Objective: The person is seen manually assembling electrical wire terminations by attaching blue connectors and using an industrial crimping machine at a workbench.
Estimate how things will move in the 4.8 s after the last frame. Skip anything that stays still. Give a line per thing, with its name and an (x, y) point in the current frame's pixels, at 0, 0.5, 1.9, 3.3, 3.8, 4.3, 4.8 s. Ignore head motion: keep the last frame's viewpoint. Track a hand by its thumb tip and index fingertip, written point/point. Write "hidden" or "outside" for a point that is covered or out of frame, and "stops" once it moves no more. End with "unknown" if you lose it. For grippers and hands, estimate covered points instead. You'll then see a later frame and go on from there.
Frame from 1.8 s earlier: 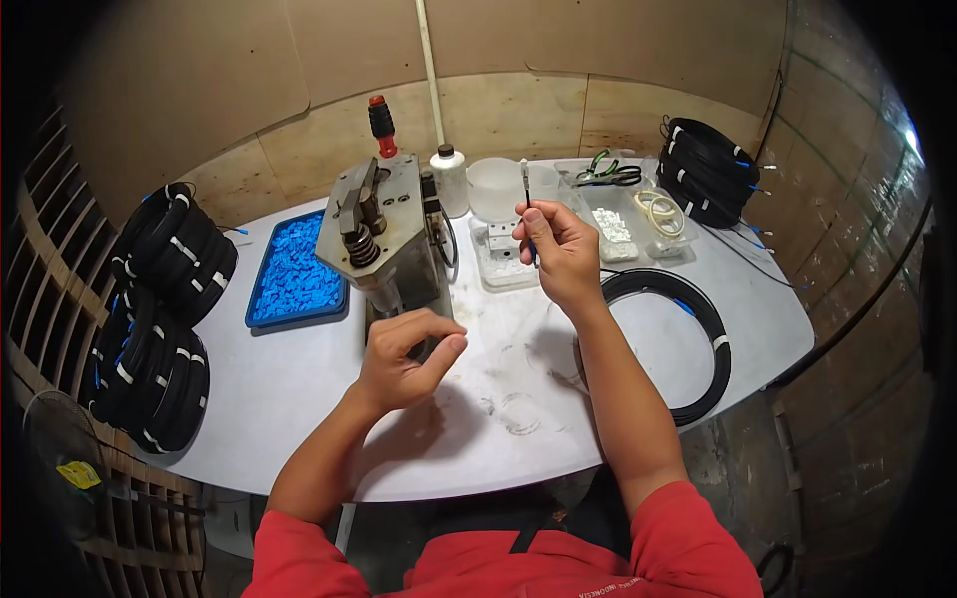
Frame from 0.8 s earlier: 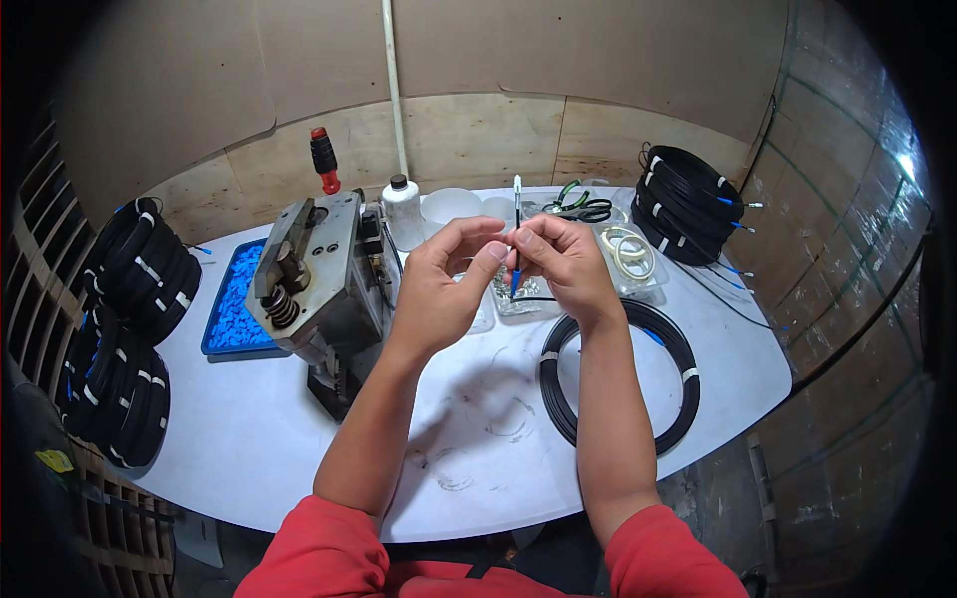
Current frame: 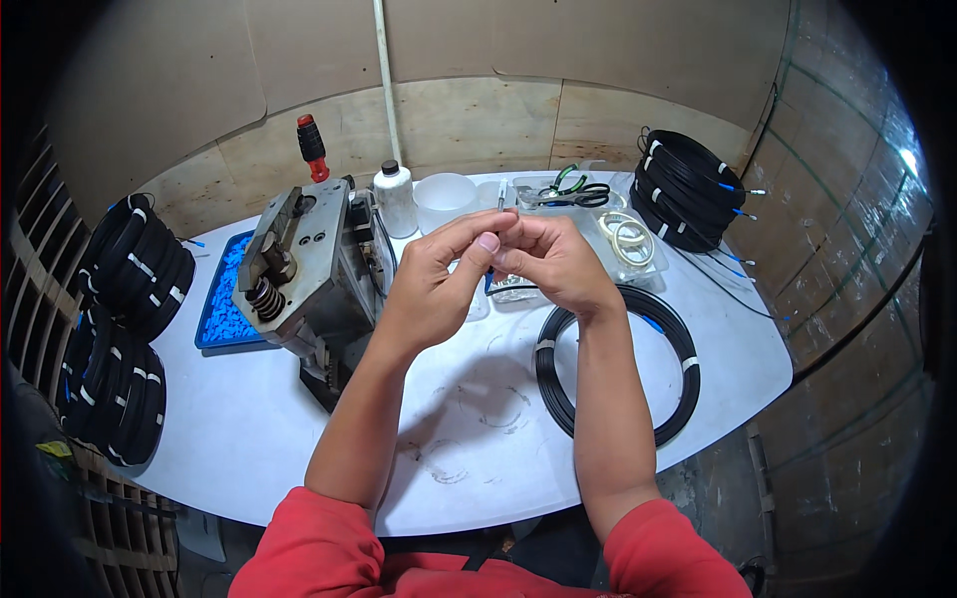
black cable end with white tip and blue boot: (499, 208) (485, 220) stops
left hand: (490, 239)/(506, 216) (488, 233)/(490, 237) (480, 234)/(478, 230) unknown
right hand: (494, 250)/(483, 248) (489, 255)/(482, 263) (484, 259)/(479, 271) (485, 260)/(477, 269) (483, 262)/(483, 269) (483, 264)/(500, 266) (484, 265)/(503, 269)

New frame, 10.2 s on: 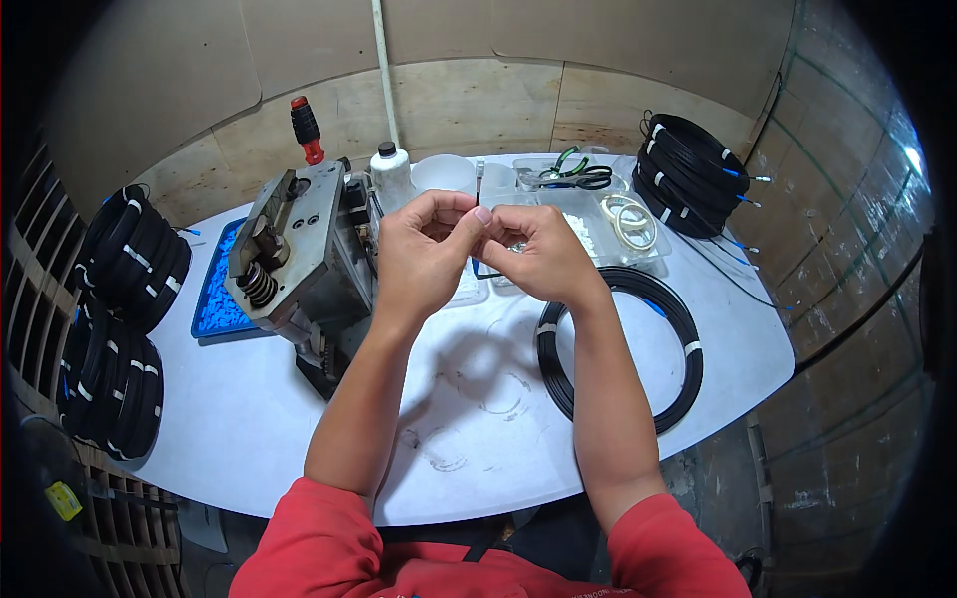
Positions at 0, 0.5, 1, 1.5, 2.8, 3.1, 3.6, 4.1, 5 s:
black cable end with white tip and blue boot: (478, 199) (474, 196) (471, 194) (474, 195) (476, 199) (478, 198) (478, 195) (488, 204) (488, 258)
left hand: (482, 212)/(477, 208) (477, 206)/(476, 207) (472, 206)/(472, 207) (473, 206)/(476, 209) (480, 210)/(480, 209) (480, 210)/(481, 208) (481, 210)/(481, 206) (437, 201)/(422, 171) (263, 289)/(261, 285)
right hand: (477, 243)/(479, 244) (476, 245)/(495, 251) (477, 245)/(489, 250) (475, 246)/(490, 253) (480, 243)/(496, 252) (479, 239)/(495, 250) (478, 238)/(482, 240) (482, 227)/(493, 230) (482, 280)/(488, 284)

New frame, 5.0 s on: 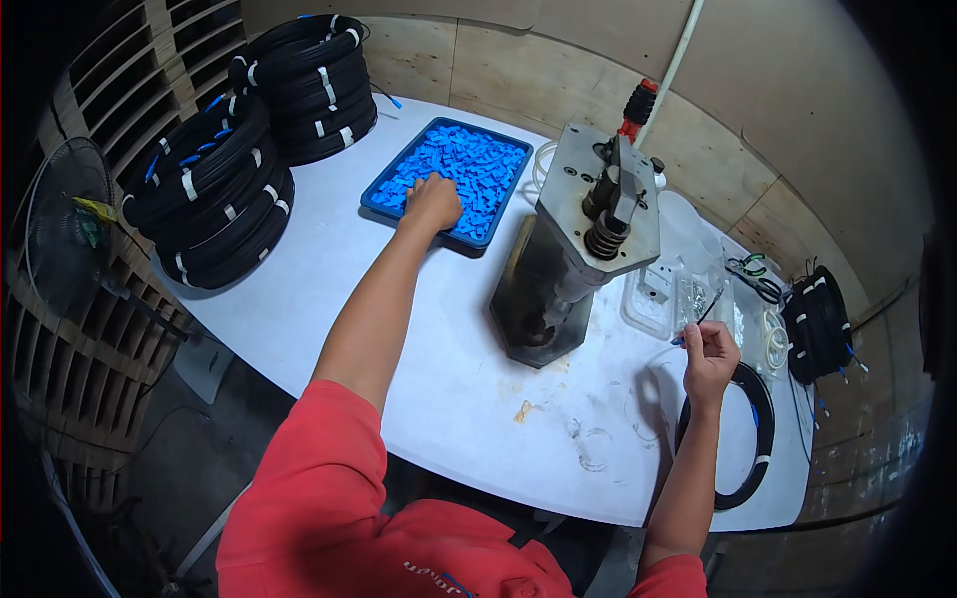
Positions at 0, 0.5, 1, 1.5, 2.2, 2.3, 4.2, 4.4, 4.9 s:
black cable end with white tip and blue boot: (704, 314) (701, 315) (698, 316) (713, 306) (767, 294) (769, 296) (745, 300) stops
small blue connector housing: hidden (446, 176) (439, 174) (446, 83) (778, 233) (776, 240) (755, 269) stops
left hand: (453, 200)/(449, 195) (448, 181)/(448, 172) (443, 175)/(446, 171) (453, 96)/(449, 79) (779, 236)/(778, 209) (778, 243)/(776, 216) (754, 271)/(758, 251) stops
right hand: (690, 327)/(691, 333) (686, 329)/(686, 334) (685, 327)/(686, 333) (700, 320)/(704, 315) (760, 306)/(759, 311) (760, 308)/(759, 313) (739, 311)/(737, 326) stops

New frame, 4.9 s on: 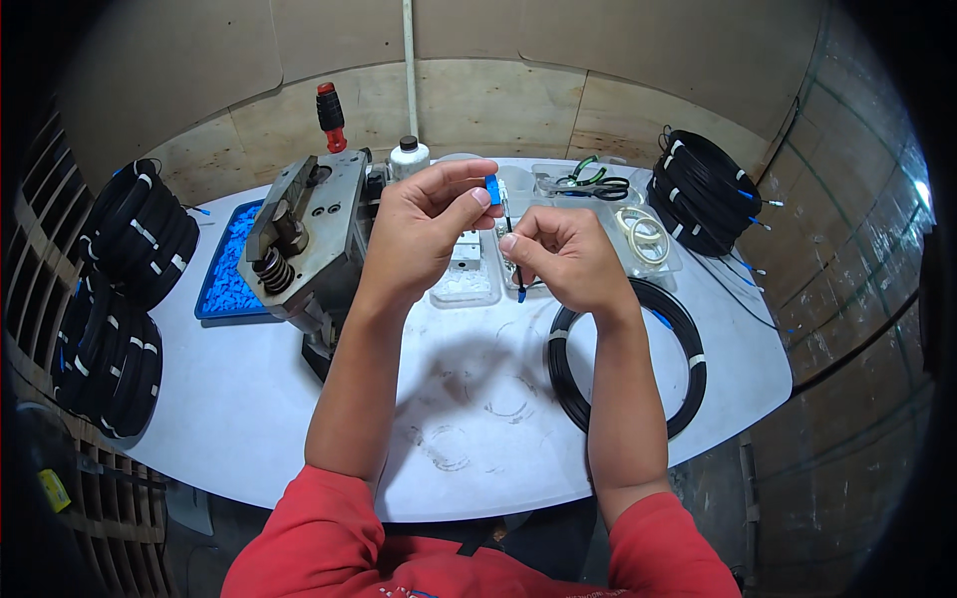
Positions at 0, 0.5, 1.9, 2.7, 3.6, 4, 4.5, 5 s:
right hand: (507, 239)/(518, 261) (507, 240)/(520, 258) (506, 236)/(518, 256) (506, 237)/(517, 257) (504, 237)/(518, 256) (503, 238)/(515, 256) (502, 241)/(514, 257) (501, 235)/(506, 246)

